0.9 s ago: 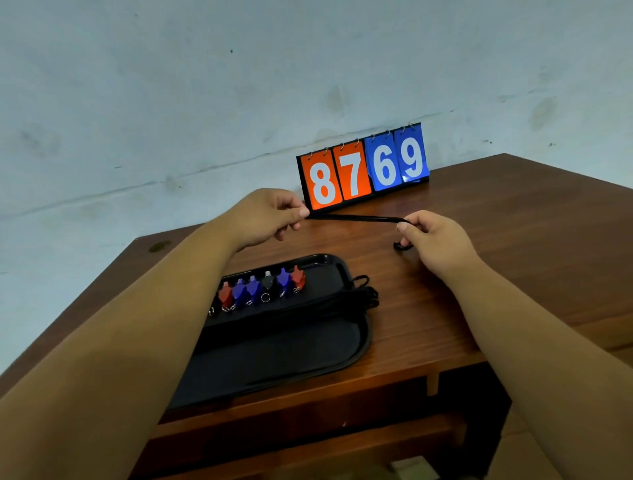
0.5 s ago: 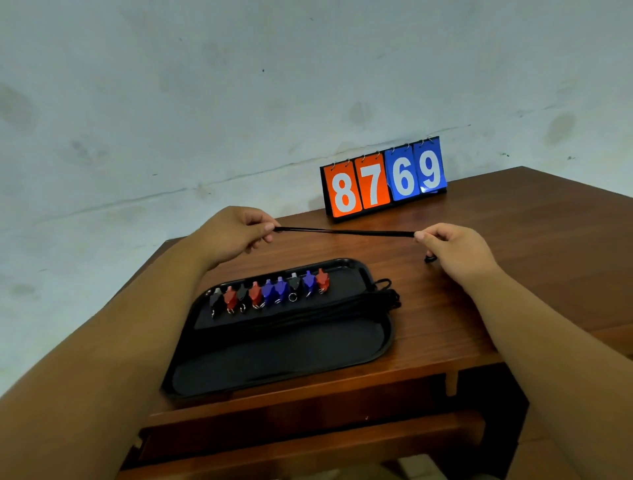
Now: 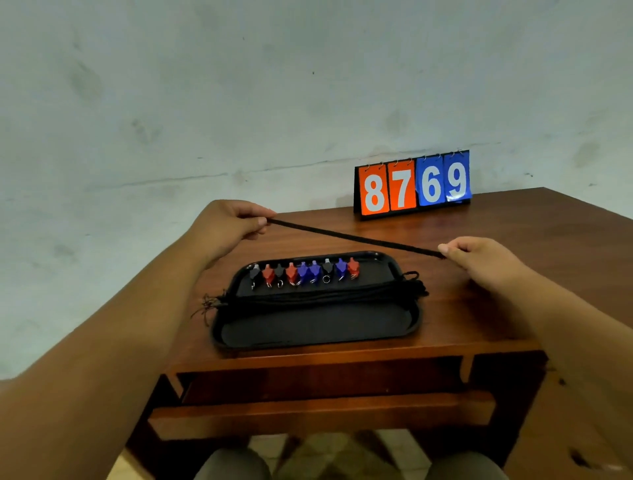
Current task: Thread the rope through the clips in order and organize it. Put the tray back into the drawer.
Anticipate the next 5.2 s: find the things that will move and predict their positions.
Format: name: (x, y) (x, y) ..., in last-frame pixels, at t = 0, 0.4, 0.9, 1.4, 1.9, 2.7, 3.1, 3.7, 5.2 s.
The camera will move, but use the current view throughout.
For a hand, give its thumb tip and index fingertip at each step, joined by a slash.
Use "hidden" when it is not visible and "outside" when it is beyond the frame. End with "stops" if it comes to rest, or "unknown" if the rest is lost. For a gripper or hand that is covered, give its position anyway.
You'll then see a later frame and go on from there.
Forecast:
black cord: (354, 238) (324, 239) (313, 272) (313, 289) (314, 293) hidden hidden hidden hidden
wooden sliding drawer: (322, 398) (322, 398) (322, 398) (322, 398) (322, 398) (322, 398) (327, 397) (327, 439) (329, 471)
left hand: (261, 222)/(271, 214) (219, 234)/(222, 229) (205, 270)/(211, 266) (209, 278)/(212, 275) (208, 286)/(212, 278) (245, 402)/(252, 373) (263, 430)/(266, 411) outside (205, 337)/(207, 349)
right hand: (439, 242)/(439, 258) (429, 235)/(426, 238) (418, 259)/(413, 265) (415, 272)/(410, 278) (418, 268)/(411, 273) (364, 392)/(354, 389) (349, 436)/(346, 403) outside/(349, 475) (426, 312)/(436, 321)

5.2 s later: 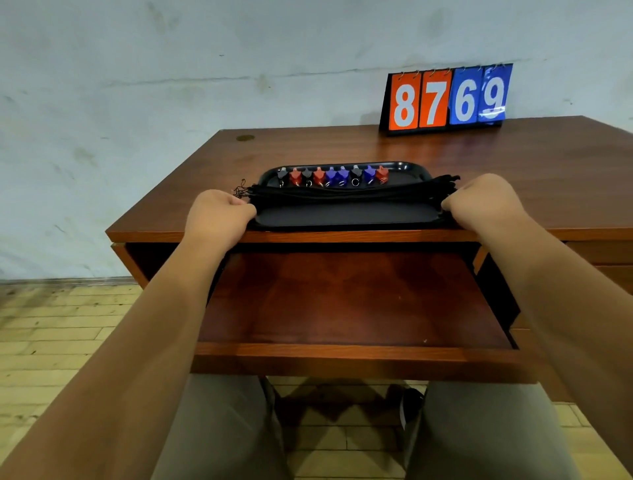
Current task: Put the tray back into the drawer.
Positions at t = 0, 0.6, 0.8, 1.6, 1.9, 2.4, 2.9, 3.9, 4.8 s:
black tray with whistles and cords: (348, 196) (335, 222) (326, 249) (306, 314) (300, 327) (292, 341) (301, 346) (313, 312) (308, 337)
wooden sliding drawer: (351, 317) (351, 317) (351, 317) (351, 317) (351, 317) (351, 317) (351, 317) (351, 317) (348, 347)
left hand: (247, 211)/(248, 223) (204, 236)/(214, 239) (180, 262)/(189, 263) (143, 341)/(153, 336) (143, 354)/(153, 349) (138, 365)/(149, 354) (159, 359)/(172, 356) (199, 305)/(202, 298) (265, 367)/(276, 336)
right hand: (453, 204)/(462, 210) (460, 234)/(458, 230) (468, 253)/(463, 247) (461, 314)/(457, 298) (455, 323)/(453, 307) (444, 336)/(440, 320) (439, 343)/(439, 326) (419, 301)/(421, 305) (387, 350)/(382, 322)

